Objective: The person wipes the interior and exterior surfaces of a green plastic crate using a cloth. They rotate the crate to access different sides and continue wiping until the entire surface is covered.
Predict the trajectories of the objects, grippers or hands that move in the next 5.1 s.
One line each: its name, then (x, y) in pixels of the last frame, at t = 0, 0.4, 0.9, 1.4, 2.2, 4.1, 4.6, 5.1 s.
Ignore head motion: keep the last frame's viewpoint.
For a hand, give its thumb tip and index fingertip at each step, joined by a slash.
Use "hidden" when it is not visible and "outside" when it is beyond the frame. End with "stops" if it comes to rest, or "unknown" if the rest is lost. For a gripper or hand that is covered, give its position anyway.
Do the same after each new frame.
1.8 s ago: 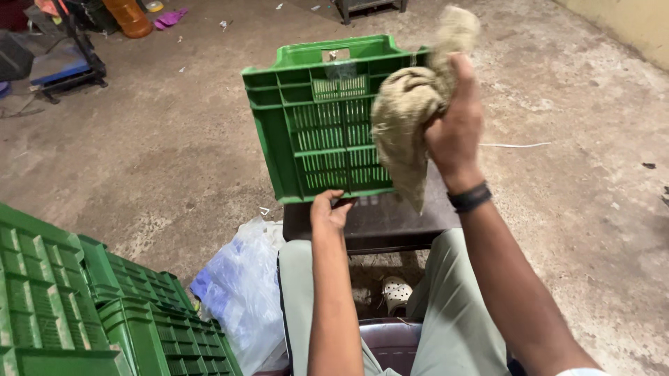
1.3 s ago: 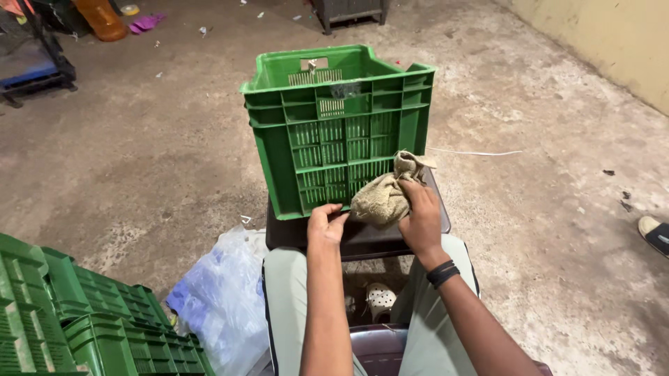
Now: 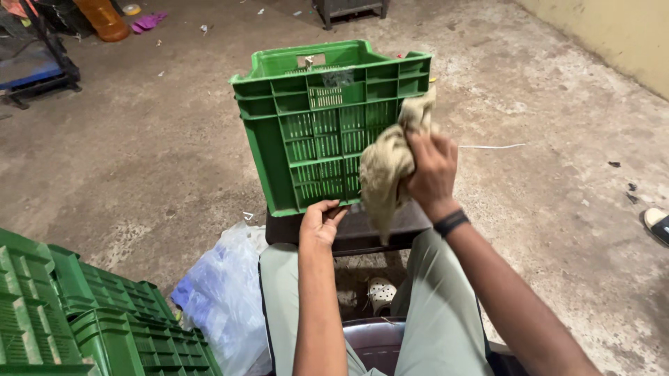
beige cloth: (391, 162) (399, 201) (397, 160) (391, 193) (393, 161) (394, 98) (352, 195) (292, 125)
green plastic crate with tape patch: (332, 125) (337, 124) (332, 121) (336, 124) (328, 120) (338, 124) (346, 129) (354, 126)
left hand: (332, 203)/(333, 201) (338, 203)/(335, 203) (333, 208)/(333, 206) (339, 206)/(336, 205) (327, 201)/(326, 201) (344, 208)/(344, 205) (330, 197)/(338, 193) (346, 198)/(352, 192)
right hand: (416, 143)/(411, 126) (416, 202)/(418, 179) (413, 148)/(426, 112) (412, 195)/(420, 159) (403, 165)/(412, 135) (408, 107)/(414, 91) (360, 214)/(349, 201) (297, 151)/(287, 149)

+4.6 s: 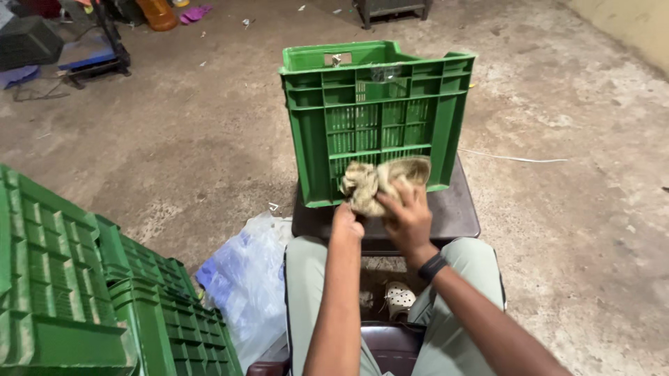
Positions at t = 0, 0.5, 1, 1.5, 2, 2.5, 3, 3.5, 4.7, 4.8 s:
beige cloth: (380, 185) (327, 112) (356, 119) (368, 178) (399, 161) (397, 200) (466, 90) (437, 167) (420, 79) (361, 92)
left hand: (355, 188)/(363, 185) (371, 190)/(377, 185) (377, 186)/(364, 184) (375, 188)/(377, 186) (372, 197)/(374, 194) (371, 201)/(372, 197) (369, 202)/(370, 199) (368, 197)/(367, 197) (382, 203)/(383, 201) (383, 201)/(384, 198)
right hand: (387, 205)/(377, 191) (329, 137)/(320, 135) (362, 134)/(352, 126) (375, 188)/(368, 174) (413, 159)/(406, 148) (414, 208)/(404, 196) (482, 88)/(489, 78) (446, 179)/(452, 160) (431, 80)/(435, 58) (360, 103)/(361, 83)

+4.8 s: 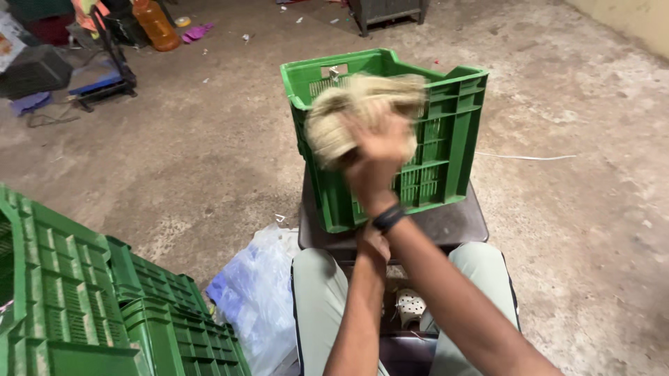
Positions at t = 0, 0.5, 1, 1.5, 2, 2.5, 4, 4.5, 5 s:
beige cloth: (355, 115) (402, 95) (321, 171) (320, 104) (357, 147) (376, 186) (425, 194) (432, 109) (405, 93)
green plastic crate with tape patch: (385, 138) (375, 136) (378, 123) (380, 113) (367, 118) (369, 119) (372, 137) stops
left hand: (386, 216)/(387, 213) (373, 208)/(376, 208) (364, 182)/(374, 175) (374, 180)/(378, 181) (369, 185)/(371, 185) (359, 191)/(363, 188) (371, 214)/(374, 214) stops
right hand: (355, 125)/(355, 106) (392, 96)/(398, 89) (330, 187)/(310, 178) (349, 117)/(333, 99) (388, 143)/(374, 131) (402, 211)/(389, 192) (445, 207)/(449, 182) (440, 118)/(456, 91) (410, 98)/(417, 81)

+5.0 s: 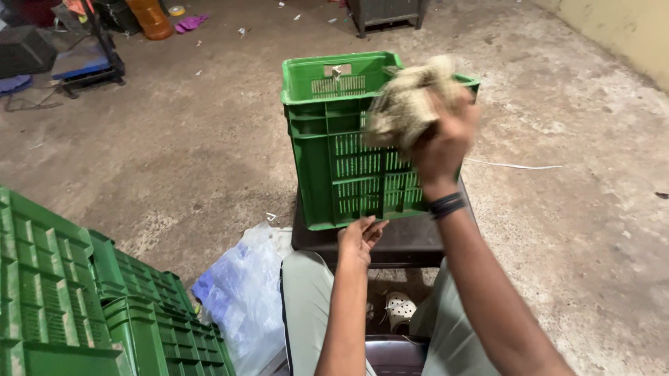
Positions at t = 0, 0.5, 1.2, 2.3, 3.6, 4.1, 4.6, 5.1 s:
beige cloth: (410, 102) (321, 144) (408, 112) (383, 199) (395, 134) (601, 154) outside outside
green plastic crate with tape patch: (371, 141) (390, 134) (378, 142) (372, 139) (381, 144) (507, 152) outside (624, 336)
left hand: (370, 219)/(372, 219) (379, 222)/(392, 217) (375, 219)/(375, 221) (357, 224)/(360, 222) (380, 238)/(381, 237) (448, 239)/(442, 228) (571, 309)/(565, 311) (485, 298)/(486, 296)
right hand: (414, 108)/(422, 91) (318, 173)/(309, 163) (419, 114)/(424, 105) (397, 181)/(395, 174) (424, 121)/(428, 99) (668, 142)/outside outside outside

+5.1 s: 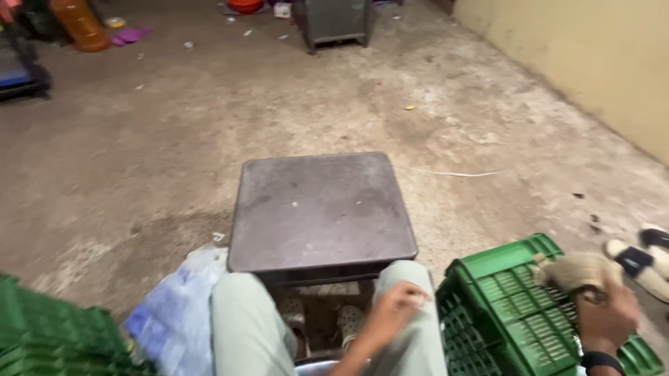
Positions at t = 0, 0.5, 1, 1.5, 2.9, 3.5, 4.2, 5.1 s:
beige cloth: (575, 275) (357, 250) (319, 269) (305, 258) (477, 209) (462, 201) (392, 151) (273, 152)
green plastic crate with tape patch: (528, 319) (465, 300) stops
green plastic crate: outside outside outside outside (315, 184) (305, 179) (283, 175) (293, 173)
left hand: (414, 298)/(416, 296) (42, 343)/(44, 341) outside outside (171, 95)/(161, 91) (181, 114)/(180, 107) (235, 147)/(225, 125) (213, 136)/(213, 130)
right hand: (580, 279)/(595, 269) (370, 264)/(362, 242) (339, 270)/(314, 254) (321, 254)/(310, 236) (489, 198)/(481, 178) (481, 197)/(471, 179) (343, 139)/(335, 125) (243, 147)/(235, 134)

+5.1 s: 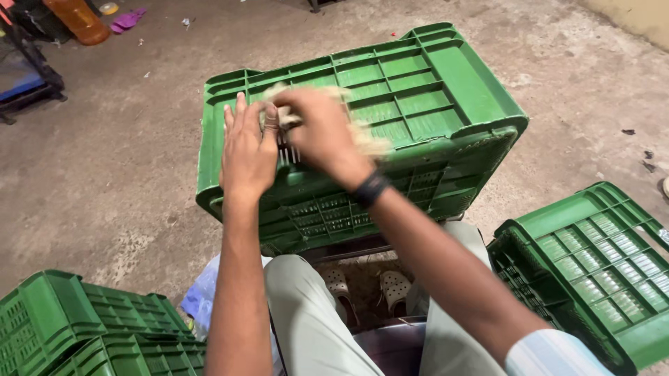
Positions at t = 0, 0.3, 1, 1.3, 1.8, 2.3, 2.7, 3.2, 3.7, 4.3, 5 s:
beige cloth: (329, 120) (325, 119) (261, 116) (267, 138) (232, 130) (232, 101) (241, 88) (332, 58) (393, 62) (337, 73) (465, 102)
green plastic crate: (355, 141) (359, 140) (370, 137) (365, 143) (363, 142) (358, 143) (367, 146) (372, 143) (357, 152) (361, 147) (348, 147)
left hand: (267, 108)/(261, 101) (262, 105)/(248, 98) (195, 121)/(217, 109) (186, 125)/(213, 114) (174, 129)/(193, 115) (179, 128)/(177, 121) (201, 130)/(186, 124) (239, 145)/(208, 124) (276, 123)/(257, 101) (269, 121)/(248, 107) (276, 125)/(263, 103)
right hand: (297, 118)/(288, 103) (328, 141)/(316, 107) (252, 141)/(231, 121) (276, 173)/(253, 141) (227, 154)/(210, 148) (213, 134)/(205, 124) (204, 107)/(194, 97) (312, 48)/(314, 38) (383, 45)/(376, 32) (344, 61)/(322, 51) (482, 113)/(476, 73)

